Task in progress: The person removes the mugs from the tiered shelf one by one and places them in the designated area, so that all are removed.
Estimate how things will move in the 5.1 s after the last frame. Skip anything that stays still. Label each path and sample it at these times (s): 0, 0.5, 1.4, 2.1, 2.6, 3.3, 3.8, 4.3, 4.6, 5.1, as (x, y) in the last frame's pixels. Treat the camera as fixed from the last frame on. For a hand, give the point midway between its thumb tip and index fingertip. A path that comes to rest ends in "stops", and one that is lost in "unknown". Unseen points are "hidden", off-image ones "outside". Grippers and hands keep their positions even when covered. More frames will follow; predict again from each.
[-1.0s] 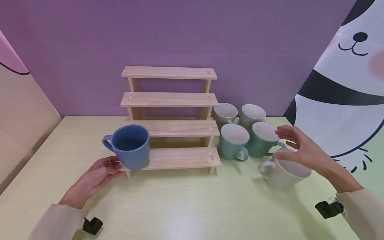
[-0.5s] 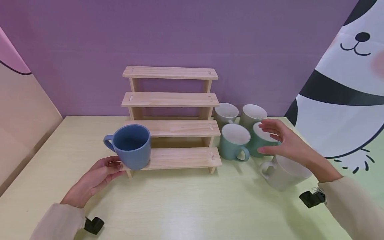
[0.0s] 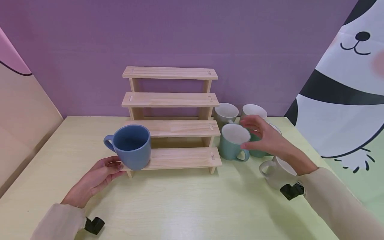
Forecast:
right hand: (247, 132) (230, 131) (205, 131) (186, 130) (169, 130) (158, 136) (149, 139) (144, 140) (144, 140) (149, 143)

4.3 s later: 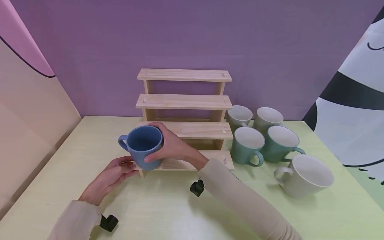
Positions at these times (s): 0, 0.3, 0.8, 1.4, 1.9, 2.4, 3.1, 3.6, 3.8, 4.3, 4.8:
blue mug: (145, 147) (146, 147) (151, 149) (180, 154) (207, 156) (231, 158) (258, 168) (261, 173) (260, 173) (259, 175) (258, 177)
right hand: (156, 141) (156, 141) (161, 144) (190, 148) (216, 151) (240, 152) (267, 161) (270, 168) (269, 168) (267, 170) (265, 169)

